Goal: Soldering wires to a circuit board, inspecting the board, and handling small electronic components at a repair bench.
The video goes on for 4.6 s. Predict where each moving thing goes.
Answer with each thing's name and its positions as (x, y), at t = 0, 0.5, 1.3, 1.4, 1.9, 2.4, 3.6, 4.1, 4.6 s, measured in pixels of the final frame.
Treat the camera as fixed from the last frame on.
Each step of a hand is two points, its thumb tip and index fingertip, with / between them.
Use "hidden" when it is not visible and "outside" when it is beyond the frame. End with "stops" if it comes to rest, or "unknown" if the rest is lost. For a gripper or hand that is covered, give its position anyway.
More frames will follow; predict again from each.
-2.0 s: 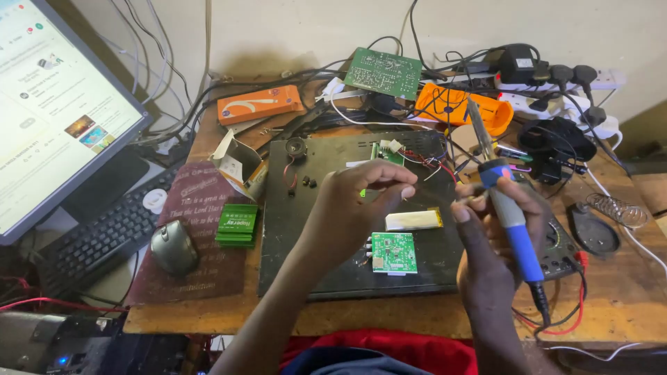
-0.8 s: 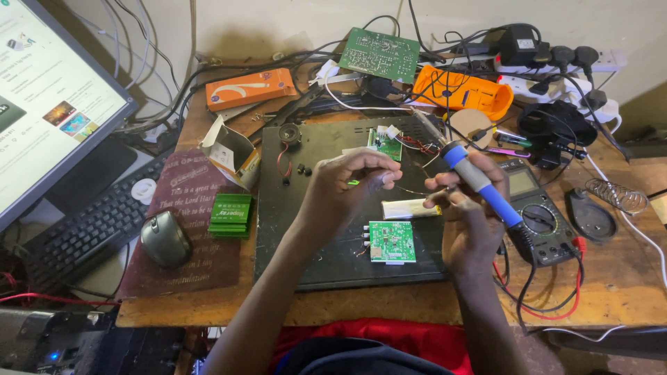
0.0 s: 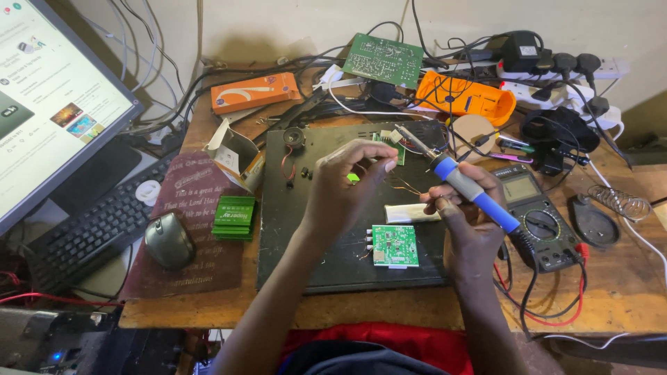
blue-handled soldering iron: (464, 184) (465, 183) (458, 188) (456, 188) (460, 188) (460, 187) (448, 194) (457, 189) (456, 189)
left hand: (393, 161)/(394, 155) (426, 208)/(415, 139) (422, 203)/(426, 164) (422, 204)/(426, 165) (424, 202)/(411, 161) (420, 207)/(427, 195) (415, 201)/(410, 207) (404, 198)/(411, 197) (416, 199)/(416, 200)
right hand: (436, 200)/(464, 167) (439, 196)/(468, 164) (436, 204)/(454, 174) (434, 204)/(452, 174) (436, 202)/(456, 176) (436, 194)/(460, 173) (422, 206)/(447, 179) (432, 199)/(454, 175) (429, 200)/(455, 174)

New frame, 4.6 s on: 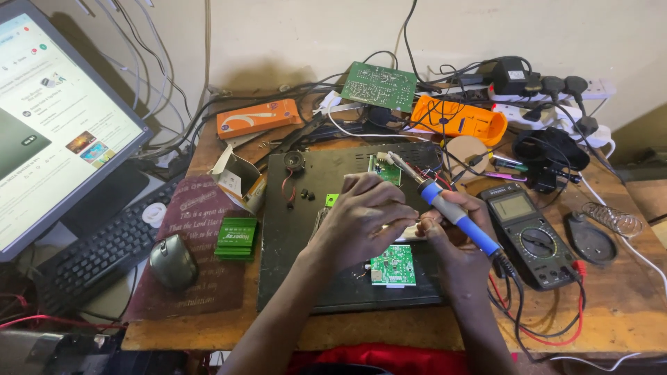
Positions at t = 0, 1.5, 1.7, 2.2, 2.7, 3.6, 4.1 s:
blue-handled soldering iron: (449, 209) (461, 210) (451, 214) (470, 215) (474, 212) (444, 216) (446, 221)
thin orange wire: hidden (407, 208) (393, 219) (410, 207) (399, 212) (381, 221) (387, 226)
left hand: (410, 219)/(409, 221) (385, 201)/(389, 196) (371, 178)/(381, 176) (400, 217)/(382, 189) (392, 203)/(399, 197) (404, 227)/(413, 229) (405, 226)/(417, 230)
right hand: (423, 220)/(448, 195) (435, 214)/(462, 194) (428, 220)/(452, 197) (443, 218)/(468, 202) (457, 222)/(474, 198) (435, 229)/(438, 204) (429, 237)/(439, 207)

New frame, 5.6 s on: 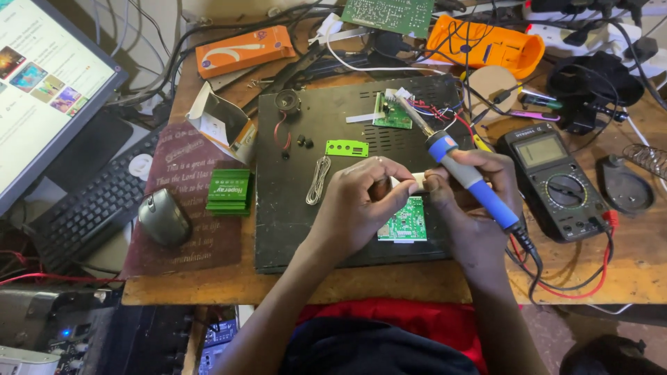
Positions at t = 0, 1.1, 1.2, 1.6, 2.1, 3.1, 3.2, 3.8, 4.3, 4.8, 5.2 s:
blue-handled soldering iron: (463, 172) (518, 261) (521, 260) (466, 216) (436, 208) (481, 180) (501, 189) (492, 201) stops
thin orange wire: (402, 181) hidden hidden (402, 218) hidden hidden hidden hidden hidden hidden hidden
small green circuit board with knobs: (403, 221) (403, 221) (403, 221) (403, 221) (402, 211) (399, 164) stops
left hand: (417, 185)/(391, 199) (394, 220)/(391, 215) (396, 222)/(391, 215) (398, 222)/(394, 215) (395, 224)/(392, 226) (387, 175)/(383, 171) stops
right hand: (427, 175)/(459, 157) (509, 254)/(515, 254) (514, 255)/(521, 254) (427, 246)/(458, 209) (411, 243)/(425, 200) (460, 185)/(481, 169) (481, 190)/(499, 175) (473, 190)/(485, 190) (472, 191)/(485, 192) (474, 197)/(484, 195) (472, 199)/(482, 195)

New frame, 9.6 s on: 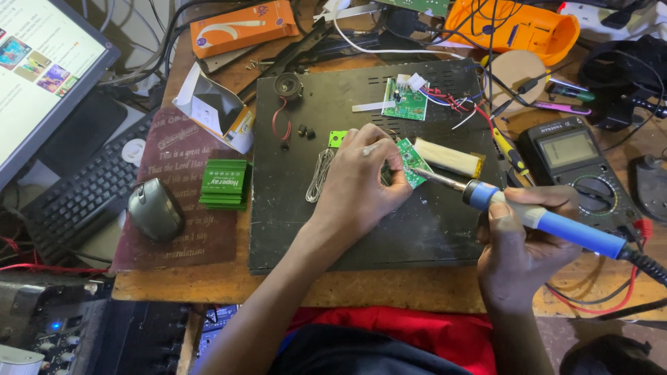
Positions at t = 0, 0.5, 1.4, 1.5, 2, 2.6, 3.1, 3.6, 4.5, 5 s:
blue-handled soldering iron: (524, 213) (524, 215) (527, 215) (527, 215) (531, 214) (538, 196) (533, 197) (533, 200) stops
thin orange wire: hidden hidden hidden hidden hidden (399, 188) (392, 197) stops
right hand: (500, 200)/(514, 204) (499, 199)/(514, 205) (503, 204)/(518, 206) (504, 204)/(518, 206) (507, 202)/(519, 207) (528, 191)/(536, 191) (532, 197)/(547, 196) (534, 201)/(544, 198) (535, 206)/(546, 204) (536, 208)/(548, 205)

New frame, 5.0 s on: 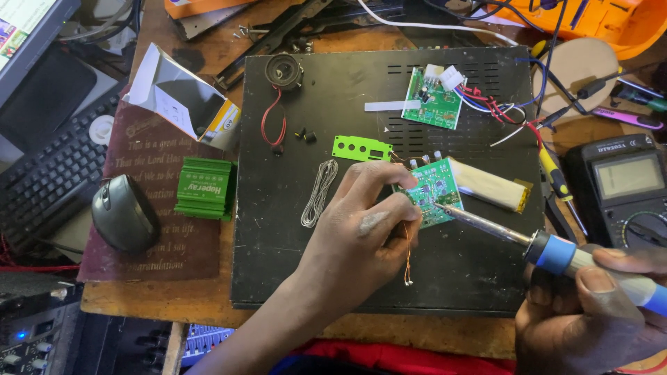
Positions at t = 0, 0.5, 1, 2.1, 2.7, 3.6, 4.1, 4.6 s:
blue-handled soldering iron: (592, 269) (606, 268) (591, 268) (580, 268) (582, 267) (578, 268) (577, 271) (587, 272)
thin orange wire: (407, 251) (406, 227) hidden hidden hidden hidden hidden hidden
left hand: (412, 211)/(406, 225) (415, 208)/(408, 208) (412, 206)/(406, 207) (414, 204)/(406, 206) (413, 203)/(404, 207) (413, 202)/(404, 204) (413, 201)/(404, 203) (416, 201)/(410, 201)
right hand: (594, 277)/(608, 270) (618, 277)/(616, 266) (588, 274)/(601, 268) (568, 267)/(586, 263) (572, 268)/(585, 266) (566, 266)/(581, 267) (563, 265)/(580, 269) (578, 274)/(597, 270)

